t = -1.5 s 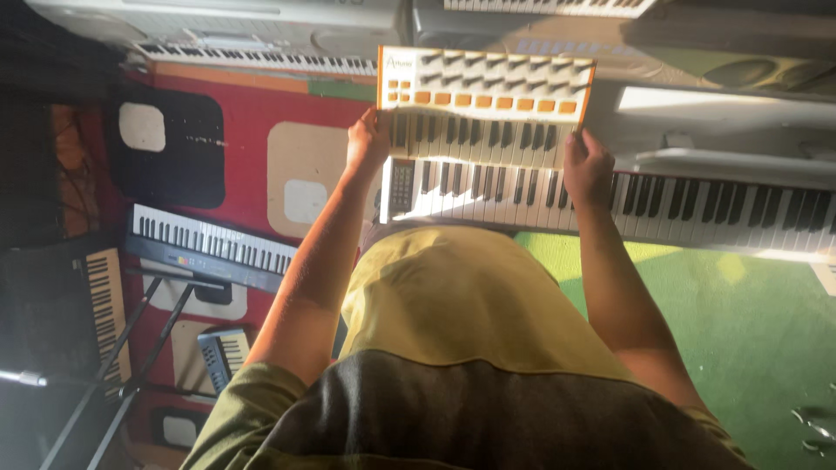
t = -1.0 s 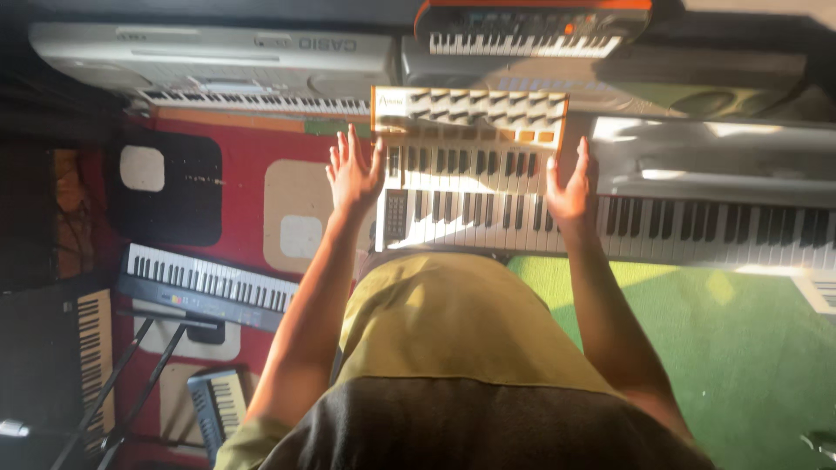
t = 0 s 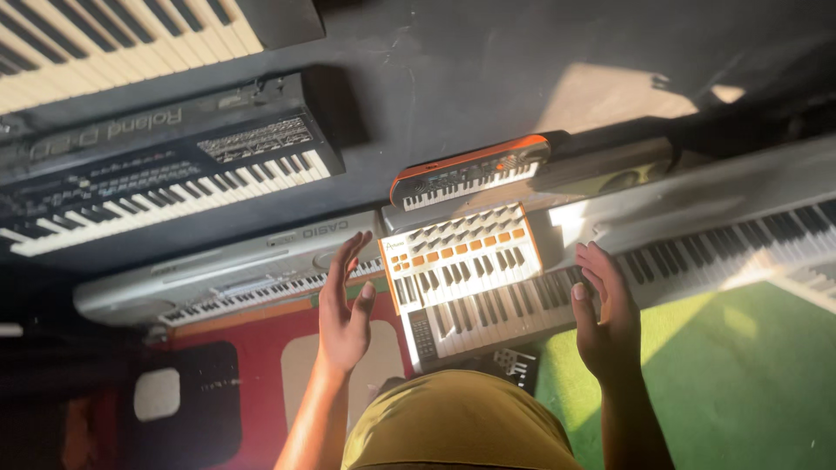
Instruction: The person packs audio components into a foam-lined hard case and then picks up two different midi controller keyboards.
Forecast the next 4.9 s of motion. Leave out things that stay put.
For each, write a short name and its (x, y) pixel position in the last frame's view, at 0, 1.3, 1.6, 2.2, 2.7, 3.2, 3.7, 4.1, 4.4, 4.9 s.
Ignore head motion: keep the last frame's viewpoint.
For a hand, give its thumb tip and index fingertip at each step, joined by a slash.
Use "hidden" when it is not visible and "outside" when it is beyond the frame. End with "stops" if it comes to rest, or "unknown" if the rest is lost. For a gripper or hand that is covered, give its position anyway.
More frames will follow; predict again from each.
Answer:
left hand: (371, 291)/(354, 238) outside outside outside outside (624, 435)/(633, 406) (568, 407)/(569, 387) (511, 372)/(509, 365) (490, 374)/(481, 366) (494, 379)/(484, 371)
right hand: (578, 286)/(589, 248) outside outside outside outside outside outside (573, 439)/(576, 434) (539, 420)/(542, 418) (517, 414)/(522, 416)

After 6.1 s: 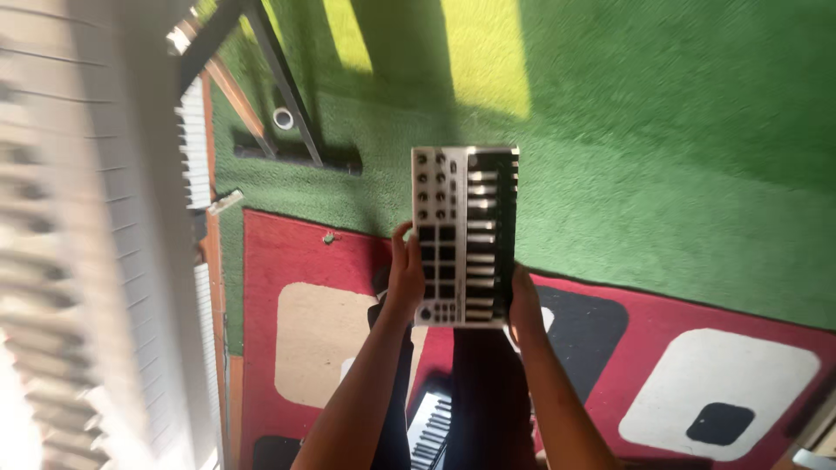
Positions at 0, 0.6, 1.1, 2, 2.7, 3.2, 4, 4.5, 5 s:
white and black Akai MPK mini keyboard: (464, 236) outside outside hidden hidden hidden hidden hidden hidden
left hand: (411, 243)/(414, 225) outside unknown
right hand: (520, 267)/(501, 255) outside outside unknown

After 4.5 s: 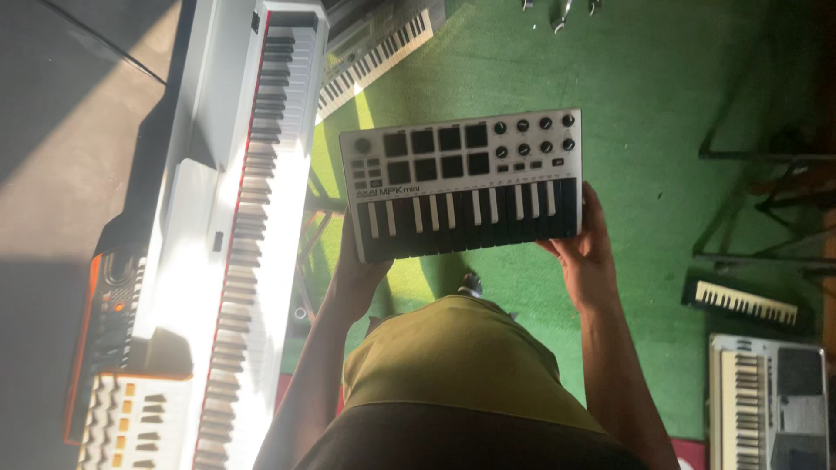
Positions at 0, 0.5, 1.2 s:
white and black Akai MPK mini keyboard: (462, 185) (480, 108) outside
left hand: (396, 250)/(376, 203) (416, 192)/(383, 138) (333, 43)/outside
right hand: (553, 232)/(576, 187) (579, 135)/(584, 95) outside

